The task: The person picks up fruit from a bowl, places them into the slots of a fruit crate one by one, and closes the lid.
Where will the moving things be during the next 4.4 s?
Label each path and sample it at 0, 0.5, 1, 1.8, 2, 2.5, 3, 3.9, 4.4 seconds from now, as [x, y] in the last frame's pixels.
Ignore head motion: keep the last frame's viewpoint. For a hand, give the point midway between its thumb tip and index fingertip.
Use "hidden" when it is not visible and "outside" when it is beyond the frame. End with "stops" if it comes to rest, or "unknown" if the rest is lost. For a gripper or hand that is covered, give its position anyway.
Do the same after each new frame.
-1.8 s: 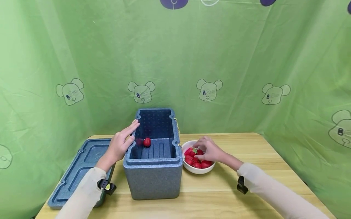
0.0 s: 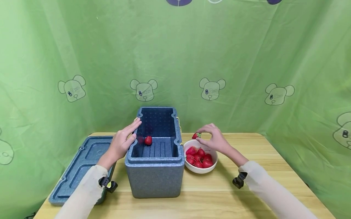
small strawberry with green leaves: [196, 136] [195, 125] [190, 116] [170, 118] [165, 121] [156, 130] [151, 137] [157, 154] [157, 154]
right hand: [205, 136] [204, 125] [200, 116] [179, 118] [174, 122] [165, 130] [160, 136] stops

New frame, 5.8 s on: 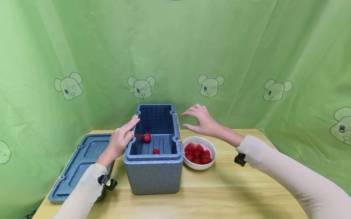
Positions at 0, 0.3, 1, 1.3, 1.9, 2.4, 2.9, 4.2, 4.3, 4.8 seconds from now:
round red strawberry: [189, 156] [189, 156] [189, 156] [189, 156] [188, 155] [189, 155] [189, 154] [189, 147] [190, 145] [193, 135]
right hand: [191, 121] [197, 130] [197, 149] [197, 155] [195, 155] [195, 155] [195, 154] [196, 146] [197, 145] [201, 135]

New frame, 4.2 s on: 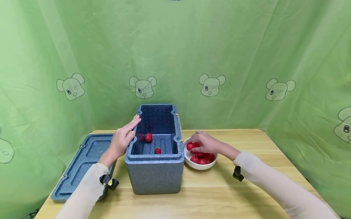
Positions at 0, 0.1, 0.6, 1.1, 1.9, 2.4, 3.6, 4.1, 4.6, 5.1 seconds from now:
round red strawberry: [190, 147] [191, 145] [194, 135] [193, 122] [178, 115] [167, 119] [153, 135] hidden hidden hidden
right hand: [198, 146] [198, 145] [202, 135] [201, 123] [187, 116] [175, 120] [161, 135] [161, 135] [162, 133] [170, 123]

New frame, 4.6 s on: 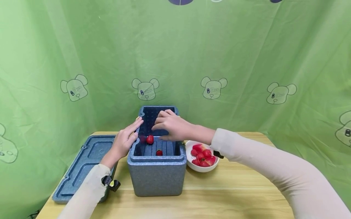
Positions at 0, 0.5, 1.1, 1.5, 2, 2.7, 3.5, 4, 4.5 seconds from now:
right hand: [164, 134] [173, 125] [190, 117] [200, 125] [206, 140] [209, 153] [207, 156] stops

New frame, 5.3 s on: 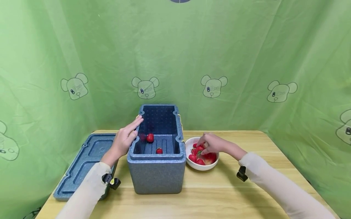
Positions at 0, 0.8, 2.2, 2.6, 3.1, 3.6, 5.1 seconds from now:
red strawberry with long stem: [200, 148] [199, 127] [171, 120] [168, 124] [165, 128] [161, 131] hidden
right hand: [207, 149] [206, 128] [179, 121] [175, 126] [172, 129] [168, 133] [166, 130]

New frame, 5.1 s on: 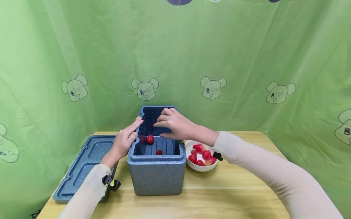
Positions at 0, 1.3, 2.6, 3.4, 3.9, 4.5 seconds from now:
right hand: [166, 131] [197, 127] [199, 155] [199, 156] [198, 155] [197, 151]

